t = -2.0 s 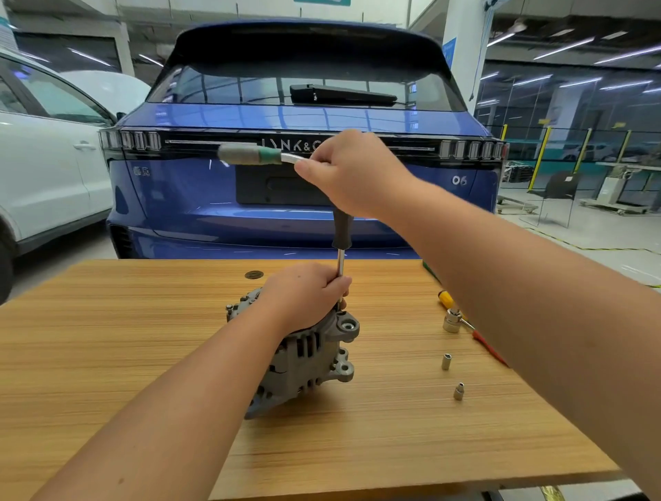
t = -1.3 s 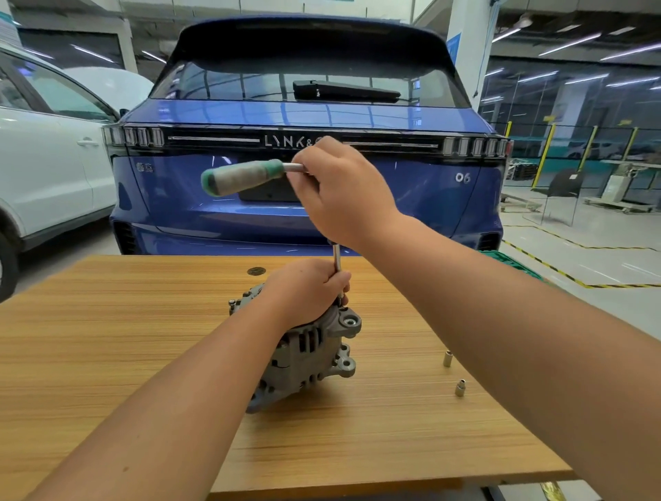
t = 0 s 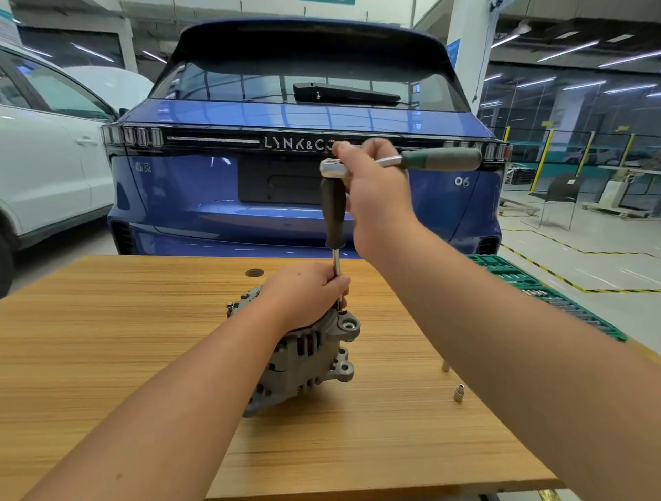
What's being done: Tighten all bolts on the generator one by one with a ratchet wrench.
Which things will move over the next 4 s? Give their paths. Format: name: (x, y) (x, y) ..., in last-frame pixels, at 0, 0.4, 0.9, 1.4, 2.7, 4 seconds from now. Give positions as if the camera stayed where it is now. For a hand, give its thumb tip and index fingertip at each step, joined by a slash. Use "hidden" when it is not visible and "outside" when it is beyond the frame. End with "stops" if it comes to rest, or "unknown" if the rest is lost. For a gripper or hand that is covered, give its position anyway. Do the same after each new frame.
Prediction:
ratchet wrench with green-gray handle and black extension driver: (356, 165) (306, 168) (321, 162) (327, 162) (354, 173) (339, 172)
right hand: (339, 150)/(349, 159) (299, 174)/(306, 172) (314, 156)/(316, 178) (340, 174)/(333, 165) (333, 169)/(324, 160) (339, 168)/(328, 153)

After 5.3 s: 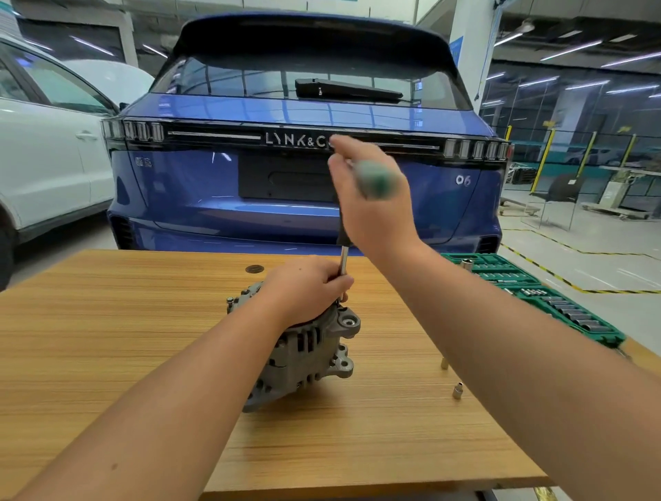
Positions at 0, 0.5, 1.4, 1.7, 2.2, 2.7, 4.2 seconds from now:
ratchet wrench with green-gray handle and black extension driver: (356, 170) (303, 161) (327, 166) (321, 167) (304, 159) (356, 174) (352, 174)
right hand: (342, 159)/(333, 146) (307, 163)/(308, 163) (332, 167)/(322, 157) (312, 174)/(315, 151) (307, 156)/(325, 184) (345, 152)/(334, 158) (345, 153)/(332, 157)

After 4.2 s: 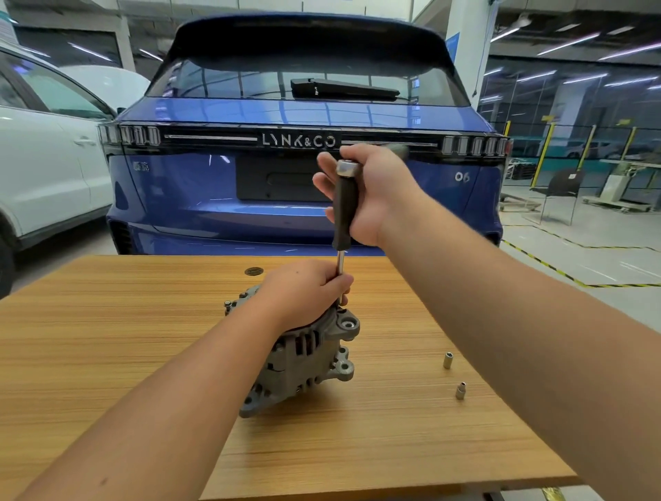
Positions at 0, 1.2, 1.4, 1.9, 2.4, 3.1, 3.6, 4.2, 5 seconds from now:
ratchet wrench with green-gray handle and black extension driver: (347, 174) (336, 170) (354, 170) (309, 170) (296, 162) (329, 168) (293, 167) (340, 170) (292, 165)
right hand: (340, 153)/(327, 157) (320, 164)/(314, 175) (348, 150)/(335, 153) (308, 177)/(306, 163) (299, 162)/(322, 189) (327, 166)/(317, 160) (293, 166)/(296, 181) (332, 151)/(330, 158) (295, 164)/(317, 188)

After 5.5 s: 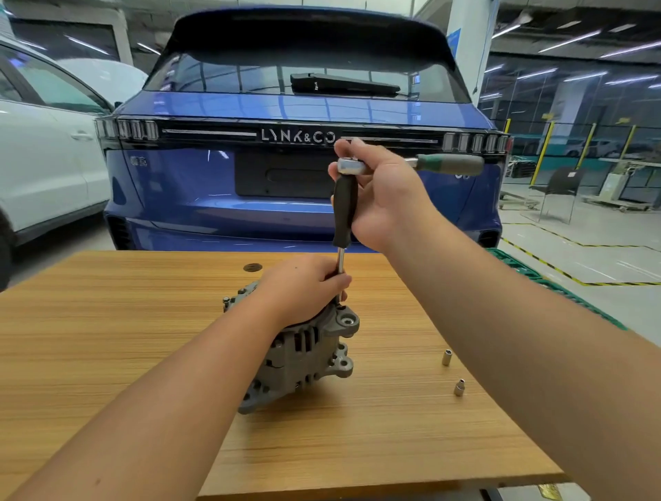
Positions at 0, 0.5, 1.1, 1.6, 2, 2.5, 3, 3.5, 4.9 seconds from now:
ratchet wrench with green-gray handle and black extension driver: (357, 166) (309, 164) (316, 161) (325, 165) (302, 165) (309, 157) (347, 178) (300, 166) (295, 165)
right hand: (346, 145)/(338, 147) (301, 171)/(305, 170) (316, 158)/(318, 177) (332, 170)/(323, 162) (312, 163)/(305, 166) (313, 156)/(321, 177) (340, 162)/(331, 162) (300, 171)/(299, 174) (302, 165)/(304, 175)

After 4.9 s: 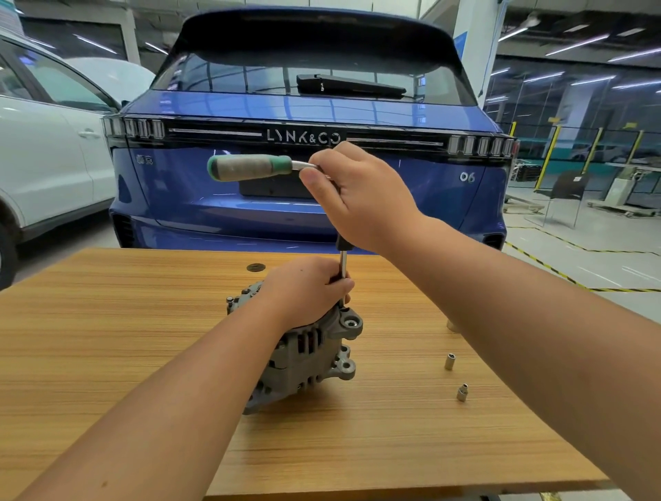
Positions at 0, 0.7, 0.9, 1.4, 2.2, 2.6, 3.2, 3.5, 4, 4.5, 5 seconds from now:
ratchet wrench with green-gray handle and black extension driver: (302, 165) (379, 170) (318, 172) (299, 170) (329, 177) (319, 171) (351, 176) (332, 182) (310, 171) (350, 177) (321, 172)
right hand: (309, 166)/(311, 176) (355, 150)/(349, 144) (319, 172)/(317, 173) (309, 171)/(305, 174) (334, 176)/(322, 170) (317, 175)/(308, 167) (333, 156)/(320, 160) (328, 170)/(316, 159) (315, 172)/(309, 165) (332, 167)/(326, 182) (335, 173)/(324, 167)

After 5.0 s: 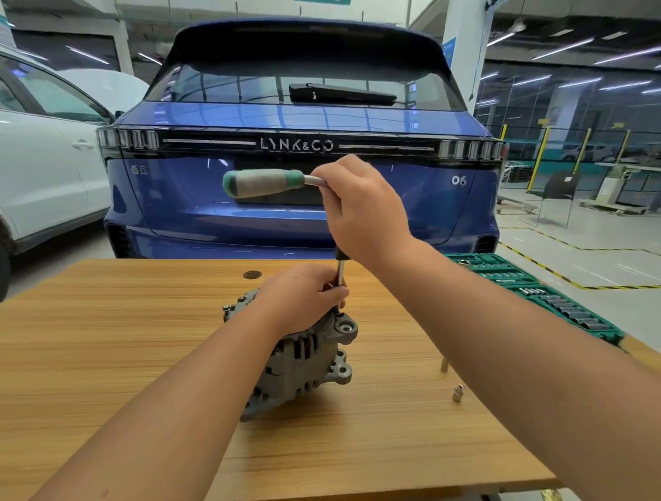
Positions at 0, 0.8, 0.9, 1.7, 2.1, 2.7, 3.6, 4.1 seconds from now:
ratchet wrench with green-gray handle and black extension driver: (314, 181) (303, 171) (319, 172) (352, 187) (358, 188) (353, 185) (346, 186) (350, 183)
right hand: (327, 182)/(316, 176) (308, 171)/(330, 194) (321, 173)/(326, 190) (343, 175)/(337, 175) (343, 169)/(336, 175) (358, 170)/(353, 176) (345, 175)/(327, 176) (360, 188)/(341, 163)

